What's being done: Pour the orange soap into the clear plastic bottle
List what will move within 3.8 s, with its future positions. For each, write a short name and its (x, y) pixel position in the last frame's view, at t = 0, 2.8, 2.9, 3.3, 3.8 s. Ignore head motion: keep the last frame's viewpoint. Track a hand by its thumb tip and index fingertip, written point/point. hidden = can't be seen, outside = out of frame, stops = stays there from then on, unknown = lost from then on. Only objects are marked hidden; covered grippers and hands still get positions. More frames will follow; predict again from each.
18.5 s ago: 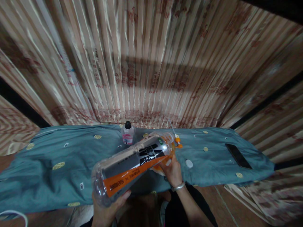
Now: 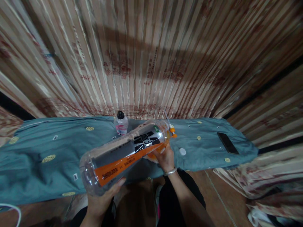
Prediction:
large clear plastic bottle with orange and black label: (125, 156) (129, 152) (129, 152) (136, 153) (137, 157)
orange soap bottle: (160, 149) (161, 144) (161, 144) (163, 142) (163, 139)
left hand: (116, 177)/(107, 169) (101, 176)/(116, 165) (103, 174)/(116, 164) (122, 180)/(125, 160) (134, 192)/(130, 164)

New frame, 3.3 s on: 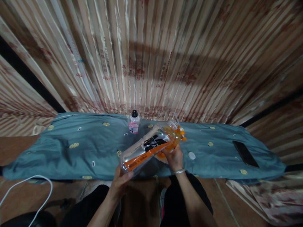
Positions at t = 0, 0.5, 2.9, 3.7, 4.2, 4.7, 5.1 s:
large clear plastic bottle with orange and black label: (147, 148) (147, 152) (128, 140) stops
orange soap bottle: (172, 143) (173, 140) (169, 139) (165, 139) (165, 138) (163, 138) (157, 139)
white tissue: (161, 158) (161, 158) (161, 158) (161, 158) (161, 158) (168, 150) (173, 144)
left hand: (133, 170)/(136, 154) (143, 183)/(140, 159) (134, 155)/(124, 144) (153, 161)/(146, 143) (167, 153)/(161, 134) (166, 149)/(159, 137) (161, 149)/(154, 137)
right hand: (161, 145)/(169, 142) (161, 146)/(169, 143) (160, 146)/(168, 143) (159, 149)/(162, 138) (161, 150)/(161, 136) unknown

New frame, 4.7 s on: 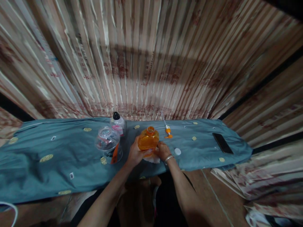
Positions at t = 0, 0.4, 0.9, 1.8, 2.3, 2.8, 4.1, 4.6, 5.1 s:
orange soap bottle: (149, 139) (143, 140) (143, 140) (142, 143) (143, 142) (141, 141) (145, 141) stops
white tissue: (153, 149) (158, 144) (147, 133) (141, 135) (150, 138) (150, 140) (161, 153) stops
orange pump dispenser with tube: (168, 130) (168, 130) (168, 130) (168, 130) (168, 130) (168, 130) (167, 128) (199, 137) (210, 108)

